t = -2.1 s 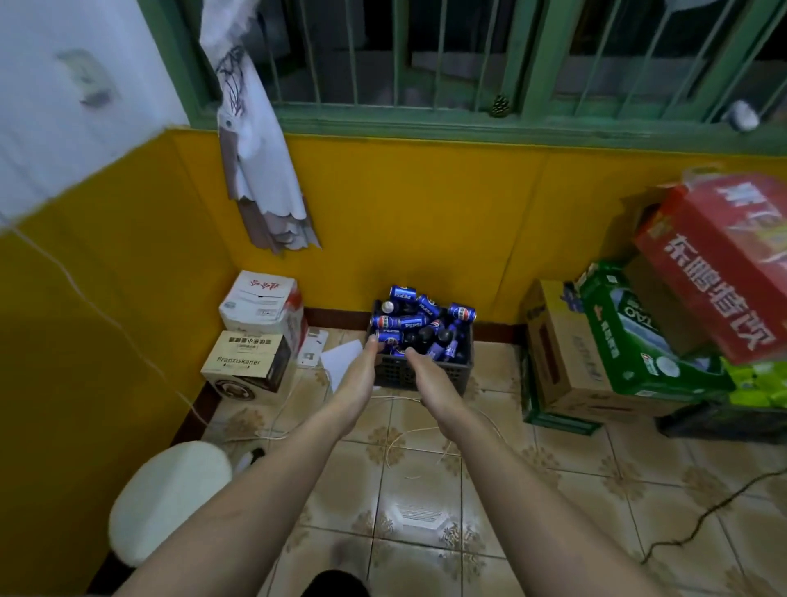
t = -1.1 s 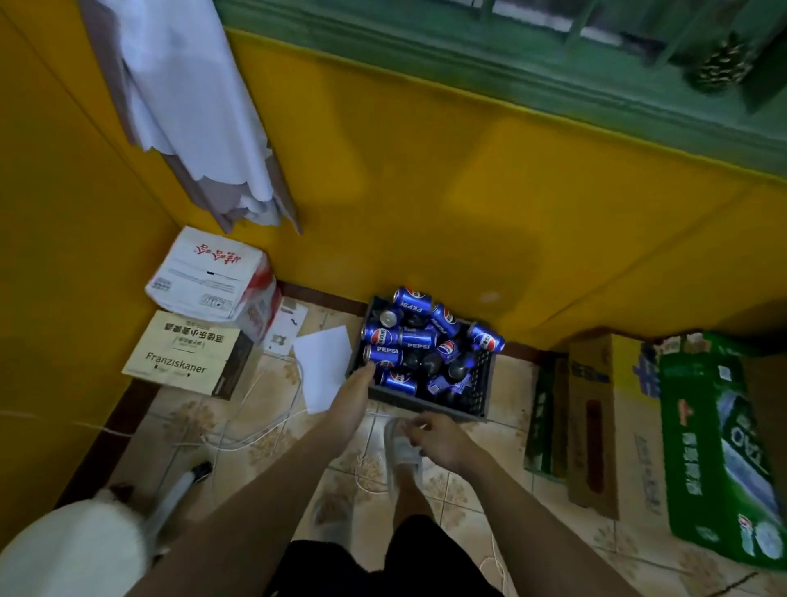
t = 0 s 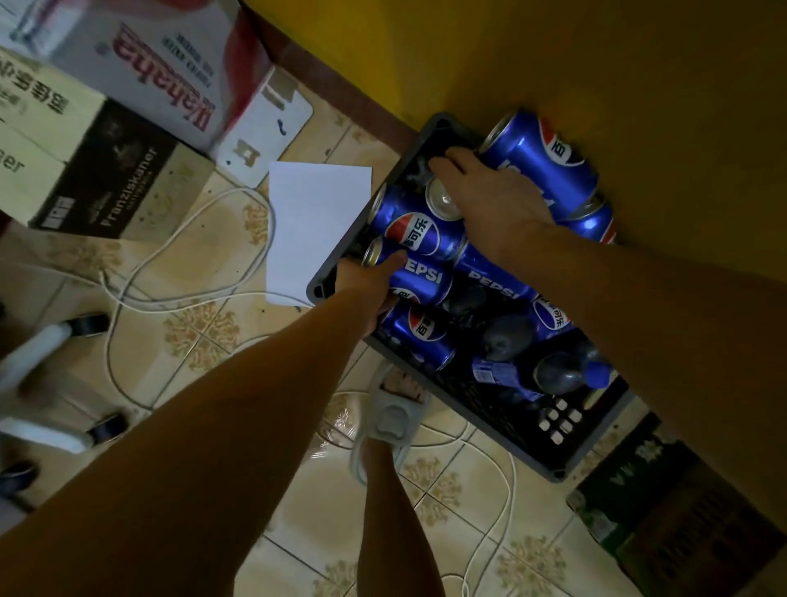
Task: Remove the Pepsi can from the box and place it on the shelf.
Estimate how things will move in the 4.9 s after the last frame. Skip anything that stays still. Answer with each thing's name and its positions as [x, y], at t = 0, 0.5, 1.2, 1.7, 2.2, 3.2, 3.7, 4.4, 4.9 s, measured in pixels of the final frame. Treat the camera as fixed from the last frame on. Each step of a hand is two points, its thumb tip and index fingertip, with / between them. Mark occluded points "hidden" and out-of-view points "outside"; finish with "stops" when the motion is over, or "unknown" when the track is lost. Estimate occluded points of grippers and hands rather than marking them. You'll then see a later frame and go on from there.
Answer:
blue Pepsi can: [411, 273] [376, 296] [342, 283] hidden hidden hidden hidden hidden hidden
blue Pepsi can: [541, 160] [458, 193] [462, 298] hidden hidden hidden hidden hidden hidden
left hand: [409, 253]/[386, 262] [376, 277]/[347, 266] [292, 262]/[333, 290] unknown
right hand: [487, 209]/[440, 145] [434, 180]/[469, 143] [449, 209]/[454, 218] unknown

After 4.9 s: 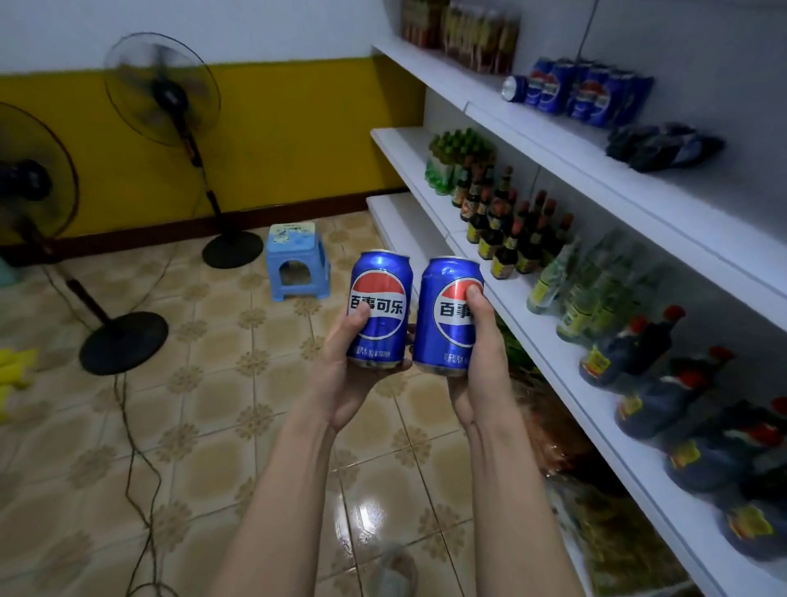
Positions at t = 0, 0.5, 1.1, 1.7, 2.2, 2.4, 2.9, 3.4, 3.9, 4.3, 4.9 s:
blue Pepsi can: [379, 309] [364, 181] [403, 108] [513, 78] [559, 94] [568, 100] [575, 114] [572, 116] [572, 116] hidden hidden
blue Pepsi can: [448, 315] [423, 167] [436, 84] [539, 58] [583, 78] [582, 85] [583, 94] [577, 95] [577, 95] hidden hidden
left hand: [382, 306]/[395, 302] [362, 150]/[377, 171] [392, 81]/[401, 83] [516, 54]/[519, 44] [558, 77]/[578, 53] [565, 82]/[582, 62] [568, 92]/[592, 64] [614, 25]/[634, 48] outside outside unknown
right hand: [461, 289]/[438, 293] [430, 138]/[414, 154] [439, 59]/[439, 79] [531, 47]/[547, 42] [574, 76]/[590, 66] [575, 81]/[597, 69] [574, 92]/[611, 74] [624, 46]/[650, 55] [747, 14]/outside outside unknown

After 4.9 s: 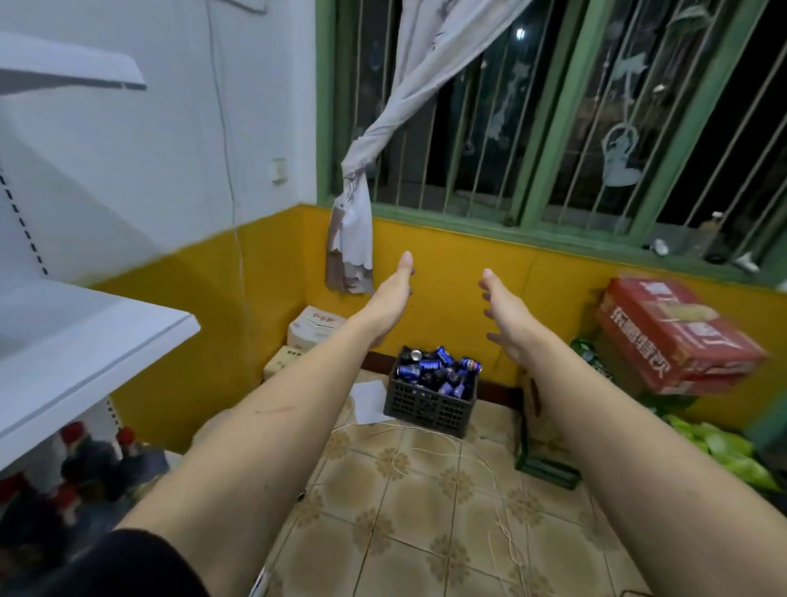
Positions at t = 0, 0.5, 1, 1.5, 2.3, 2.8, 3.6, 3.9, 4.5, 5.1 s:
blue Pepsi can: hidden hidden hidden hidden [412, 347] [408, 372] [395, 335] [385, 289] [367, 273] [389, 273]
blue Pepsi can: hidden hidden hidden [416, 355] [416, 355] [416, 355] [411, 329] [406, 281] [389, 261] [398, 267]
left hand: [408, 251]/[415, 269] [428, 281]/[432, 295] [438, 284]/[440, 297] [421, 287]/[423, 306] [407, 357]/[408, 360] [404, 367]/[408, 375] [391, 331]/[391, 337] [378, 284]/[387, 288] [356, 261]/[373, 270] [379, 267]/[386, 276]
right hand: [484, 267]/[483, 278] [456, 287]/[456, 300] [444, 297]/[441, 306] [426, 299]/[428, 310] [428, 362]/[427, 364] [419, 350]/[410, 363] [414, 321]/[413, 331] [410, 271]/[403, 284] [392, 244]/[379, 262] [404, 252]/[393, 266]

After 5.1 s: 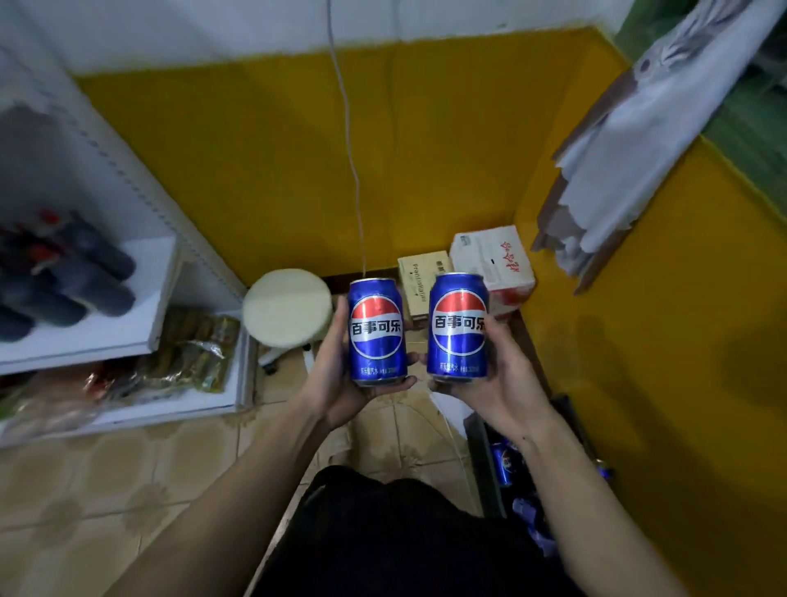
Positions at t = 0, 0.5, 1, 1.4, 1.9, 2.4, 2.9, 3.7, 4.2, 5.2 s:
blue Pepsi can: [376, 330] [59, 471] outside outside outside outside outside outside outside outside
blue Pepsi can: [457, 326] [201, 390] outside outside outside outside outside outside outside outside
left hand: [349, 300]/[405, 322] [19, 441]/[136, 414] outside outside unknown
right hand: [476, 315]/[441, 315] [195, 385]/[180, 387] outside outside outside outside outside outside outside outside

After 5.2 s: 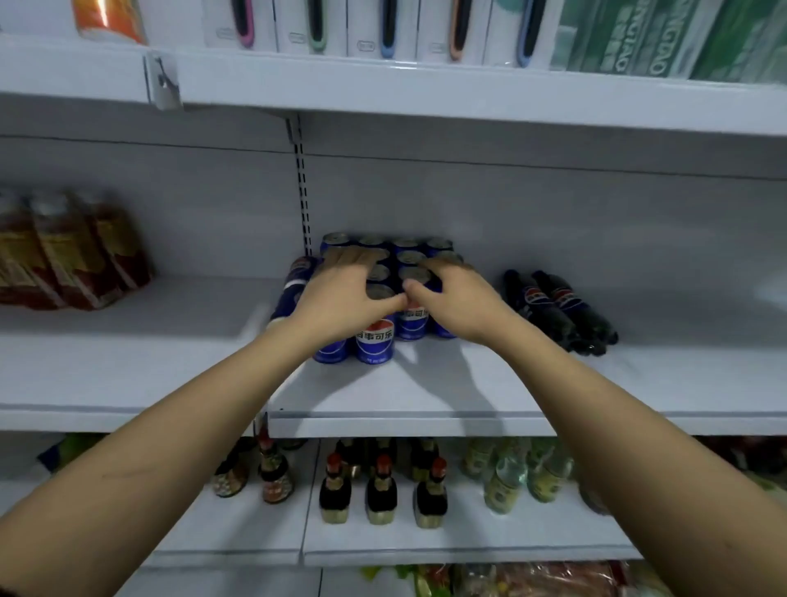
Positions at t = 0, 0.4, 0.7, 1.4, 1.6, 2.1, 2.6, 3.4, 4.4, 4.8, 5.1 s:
left hand: [411, 294]/[396, 260] [669, 286]/[637, 292] outside outside outside outside outside outside outside outside outside
right hand: [403, 278]/[410, 269] [699, 305]/[659, 306] outside outside outside outside outside outside outside outside outside

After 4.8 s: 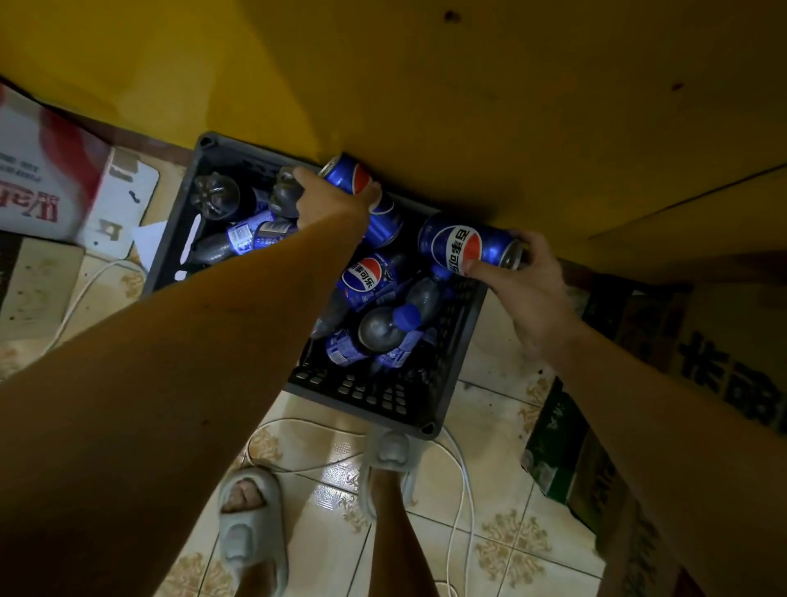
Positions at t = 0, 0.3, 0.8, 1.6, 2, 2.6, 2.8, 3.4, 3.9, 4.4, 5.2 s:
blue Pepsi can: [362, 197] [358, 193] [98, 254] hidden hidden hidden hidden hidden hidden hidden hidden
blue Pepsi can: [470, 247] [468, 260] [394, 299] hidden hidden hidden hidden hidden hidden hidden hidden
left hand: [382, 179]/[309, 174] [380, 196]/[324, 169] [37, 242]/[36, 198] unknown
right hand: [465, 264]/[498, 229] [468, 275]/[497, 231] [385, 198]/[390, 199] unknown

